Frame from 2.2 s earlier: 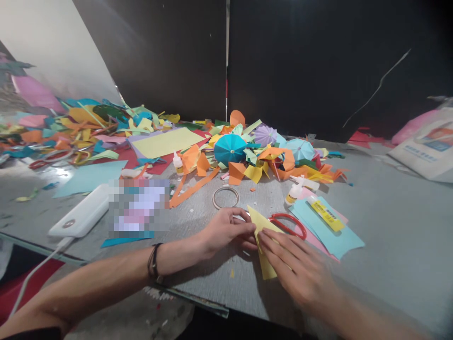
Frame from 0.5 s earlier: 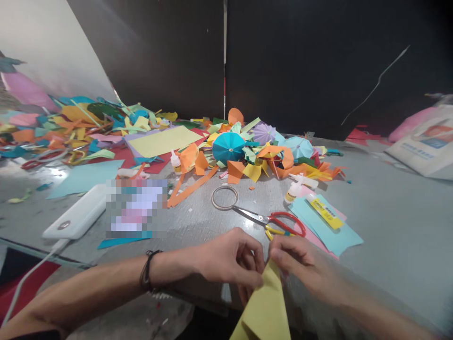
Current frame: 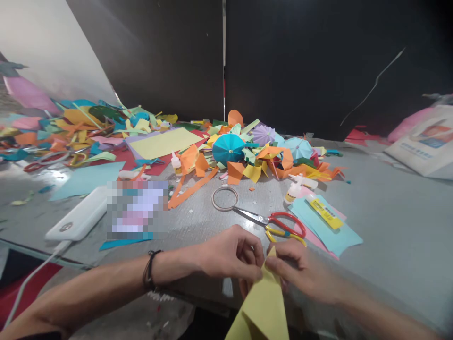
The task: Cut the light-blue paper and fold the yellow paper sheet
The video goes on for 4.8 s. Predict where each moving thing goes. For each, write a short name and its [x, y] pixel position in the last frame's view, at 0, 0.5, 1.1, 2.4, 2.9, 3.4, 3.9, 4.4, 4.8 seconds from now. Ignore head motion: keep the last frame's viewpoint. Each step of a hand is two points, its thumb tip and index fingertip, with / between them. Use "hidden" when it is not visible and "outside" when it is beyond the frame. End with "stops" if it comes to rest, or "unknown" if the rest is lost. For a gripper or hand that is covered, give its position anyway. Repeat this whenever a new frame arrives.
folded yellow paper sheet: [263, 303] [259, 297] [258, 294] [262, 290] [262, 288] [261, 282] [259, 281] [259, 279] [261, 276]
left hand: [267, 282]/[258, 272] [263, 272]/[258, 265] [277, 265]/[259, 269] [271, 251]/[258, 255] [269, 246]/[257, 251] [267, 240]/[254, 246] [264, 236]/[253, 241] [263, 232]/[251, 238] [261, 228]/[251, 234]
right hand: [262, 254]/[280, 280] [265, 248]/[280, 274] [263, 249]/[275, 273] [273, 270]/[299, 299] [275, 277]/[306, 309] [275, 283]/[308, 314] [273, 282]/[303, 311] [273, 282]/[302, 308] [274, 277]/[302, 299]

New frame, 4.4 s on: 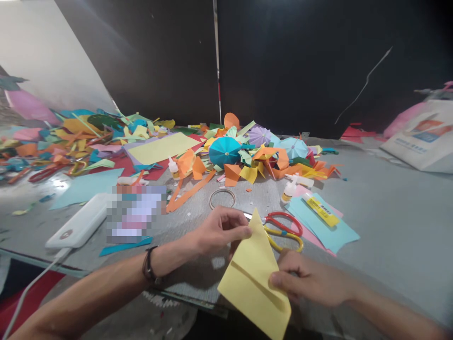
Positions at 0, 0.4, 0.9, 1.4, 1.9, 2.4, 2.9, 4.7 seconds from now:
folded yellow paper sheet: [255, 278] [256, 275] [254, 270] [254, 268] [268, 273] [268, 273] [268, 280] [263, 288]
left hand: [257, 232]/[246, 238] [255, 227]/[246, 234] [254, 225]/[245, 230] [254, 224]/[245, 230] [261, 251]/[247, 257] [262, 256]/[248, 261] [263, 262]/[246, 268] [263, 264]/[244, 268]
right hand: [267, 280]/[298, 305] [268, 275]/[297, 296] [269, 277]/[300, 298] [276, 276]/[300, 286] [271, 251]/[289, 272] [272, 251]/[285, 273] [268, 261]/[268, 282] [277, 232]/[290, 258]

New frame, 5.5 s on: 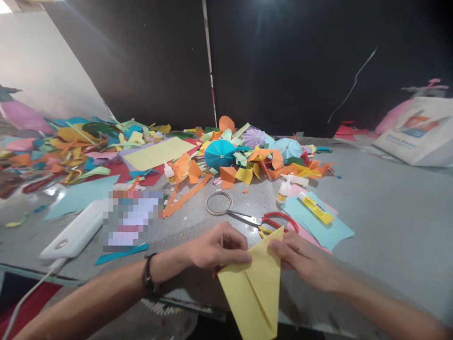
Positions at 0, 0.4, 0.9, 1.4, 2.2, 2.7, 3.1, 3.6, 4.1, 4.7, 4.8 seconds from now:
folded yellow paper sheet: [255, 285] [255, 282] [254, 279] [255, 271] [255, 263] [256, 279] [252, 285] [248, 288] [251, 274] [251, 254] [251, 252]
left hand: [255, 261]/[238, 267] [254, 256]/[238, 264] [254, 253]/[238, 262] [252, 246]/[240, 257] [250, 239]/[237, 252] [258, 248]/[247, 259] [261, 257]/[244, 268] [261, 261]/[246, 270] [258, 244]/[248, 258] [251, 227]/[248, 239] [249, 226]/[247, 239]
right hand: [268, 238]/[289, 264] [266, 245]/[287, 270] [262, 260]/[283, 286] [260, 274]/[278, 298] [263, 287]/[278, 304] [261, 266]/[284, 286] [262, 248]/[284, 276] [271, 234]/[288, 263] [262, 252]/[278, 271] [255, 266]/[279, 286] [255, 263]/[280, 283]

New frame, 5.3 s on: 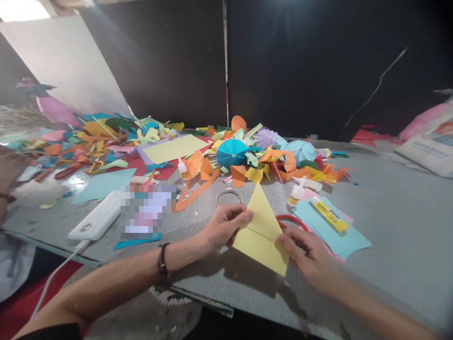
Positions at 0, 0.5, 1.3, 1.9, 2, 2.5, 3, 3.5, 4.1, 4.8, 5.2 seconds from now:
folded yellow paper sheet: [260, 233] [267, 234] [280, 223] [280, 223] [280, 224] [280, 223] [279, 223] stops
left hand: [256, 213]/[248, 227] [259, 217]/[243, 238] [255, 219]/[264, 225] [251, 223]/[263, 227] [250, 222]/[262, 227] [258, 221]/[260, 220] [256, 218]/[259, 217] [246, 216]/[249, 214] [254, 217]/[255, 213] [250, 218]/[254, 214] [253, 213]/[253, 208]
right hand: [278, 234]/[288, 255] [280, 226]/[285, 235] [290, 222]/[294, 226] [291, 222]/[295, 227] [291, 222]/[295, 227] [290, 222]/[295, 227] [289, 223]/[294, 227] stops

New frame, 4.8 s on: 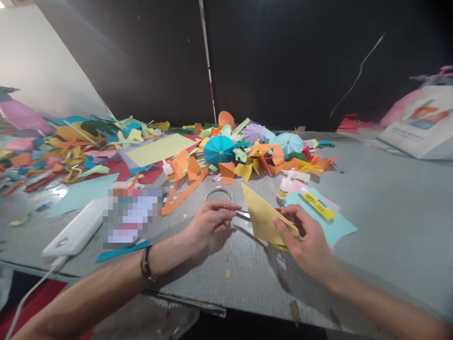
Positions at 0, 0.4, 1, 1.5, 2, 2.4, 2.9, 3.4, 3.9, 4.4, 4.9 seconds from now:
folded yellow paper sheet: [265, 220] [265, 220] [258, 232] [260, 229] [261, 229] [262, 229] [261, 230] [259, 234] [264, 231] stops
left hand: [238, 215]/[242, 211] [241, 210]/[242, 204] [236, 197]/[241, 217] [240, 205]/[246, 207] [243, 212]/[247, 218] [244, 211]/[247, 217] [242, 211]/[247, 210] [242, 209]/[241, 221] [245, 215]/[248, 230] [245, 218]/[247, 233] [239, 212]/[246, 226]
right hand: [275, 218]/[280, 222] [275, 219]/[280, 222] [268, 224]/[268, 227] [271, 220]/[270, 224] [271, 220]/[272, 225] [272, 220]/[272, 226] [273, 221]/[273, 225] [266, 223]/[264, 227] [273, 224]/[265, 217] [271, 225]/[265, 222] [276, 225]/[261, 215]

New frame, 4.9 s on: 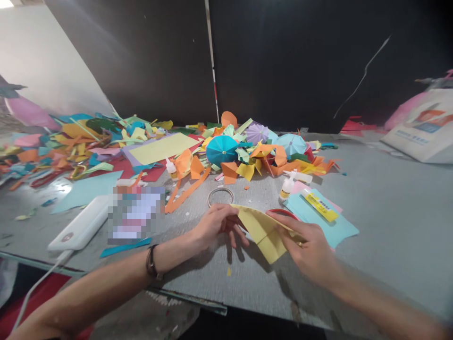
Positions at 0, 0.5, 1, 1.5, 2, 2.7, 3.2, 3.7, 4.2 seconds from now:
folded yellow paper sheet: [266, 232] [272, 252] [272, 252] [267, 246] [264, 241] [254, 229] [255, 228] [266, 259] [268, 259]
left hand: [241, 211]/[248, 226] [257, 230]/[262, 253] [255, 230]/[260, 251] [252, 231]/[261, 248] [256, 231]/[262, 251] [251, 226]/[258, 248] [250, 225]/[254, 251] [253, 224]/[250, 251] [259, 230]/[250, 249]
right hand: [279, 226]/[263, 215] [269, 231]/[263, 228] [272, 232]/[265, 231] [278, 238]/[264, 231] [281, 243]/[262, 231] [271, 249]/[255, 230] [271, 248]/[256, 229] [269, 242]/[261, 226] [272, 239]/[262, 228]

